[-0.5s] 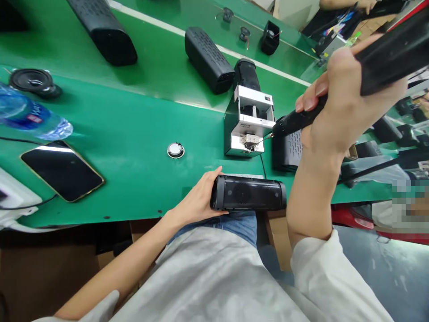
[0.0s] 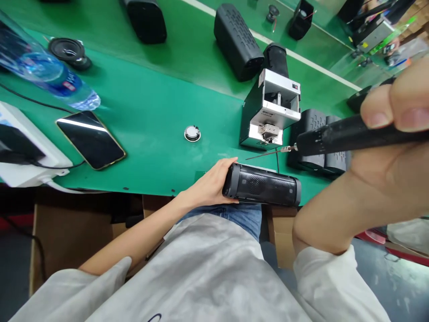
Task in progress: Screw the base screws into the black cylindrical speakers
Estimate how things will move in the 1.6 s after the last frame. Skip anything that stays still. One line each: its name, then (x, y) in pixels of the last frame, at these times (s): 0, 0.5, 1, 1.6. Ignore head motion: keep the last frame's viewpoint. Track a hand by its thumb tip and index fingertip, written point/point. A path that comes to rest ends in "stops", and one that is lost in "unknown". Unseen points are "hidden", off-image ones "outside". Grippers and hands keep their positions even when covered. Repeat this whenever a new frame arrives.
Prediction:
black cylindrical speaker: (263, 186) (257, 188) (237, 186) (254, 185)
black corded electric screwdriver: outside hidden (311, 92) hidden
left hand: (237, 202)/(240, 159) (236, 199)/(239, 162) (234, 190)/(230, 167) (236, 198)/(237, 162)

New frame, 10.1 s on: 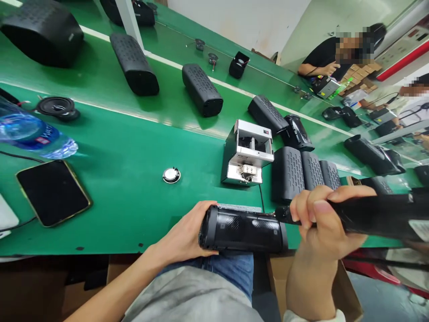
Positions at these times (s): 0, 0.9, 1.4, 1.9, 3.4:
black corded electric screwdriver: (355, 215) (377, 160) (394, 187) (411, 214) (421, 172)
right hand: (308, 198)/(333, 198) (340, 136)/(361, 137) unknown

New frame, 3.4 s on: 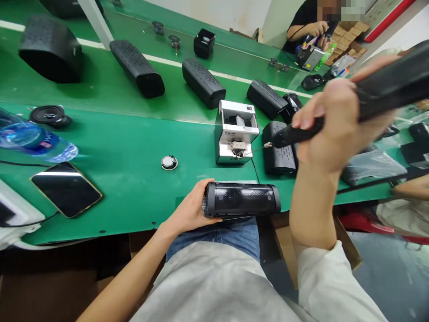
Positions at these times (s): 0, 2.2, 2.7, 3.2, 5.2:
black cylindrical speaker: (241, 200) (232, 204) (232, 201) (242, 198) (240, 199)
black corded electric screwdriver: (352, 103) (217, 249) (282, 171) (321, 125) hidden
left hand: (220, 217)/(216, 182) (227, 222)/(217, 179) (227, 223)/(217, 179) (224, 218)/(218, 181) (226, 218)/(218, 179)
right hand: (343, 78)/(361, 82) (191, 234)/(215, 231) unknown

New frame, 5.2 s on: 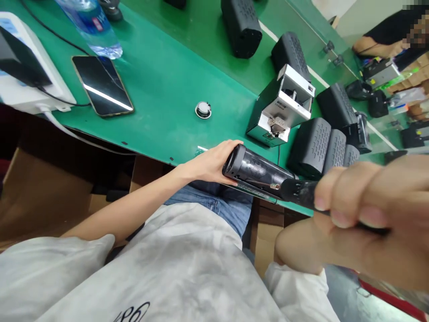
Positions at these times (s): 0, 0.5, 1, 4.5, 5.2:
black corded electric screwdriver: hidden (352, 202) hidden hidden outside

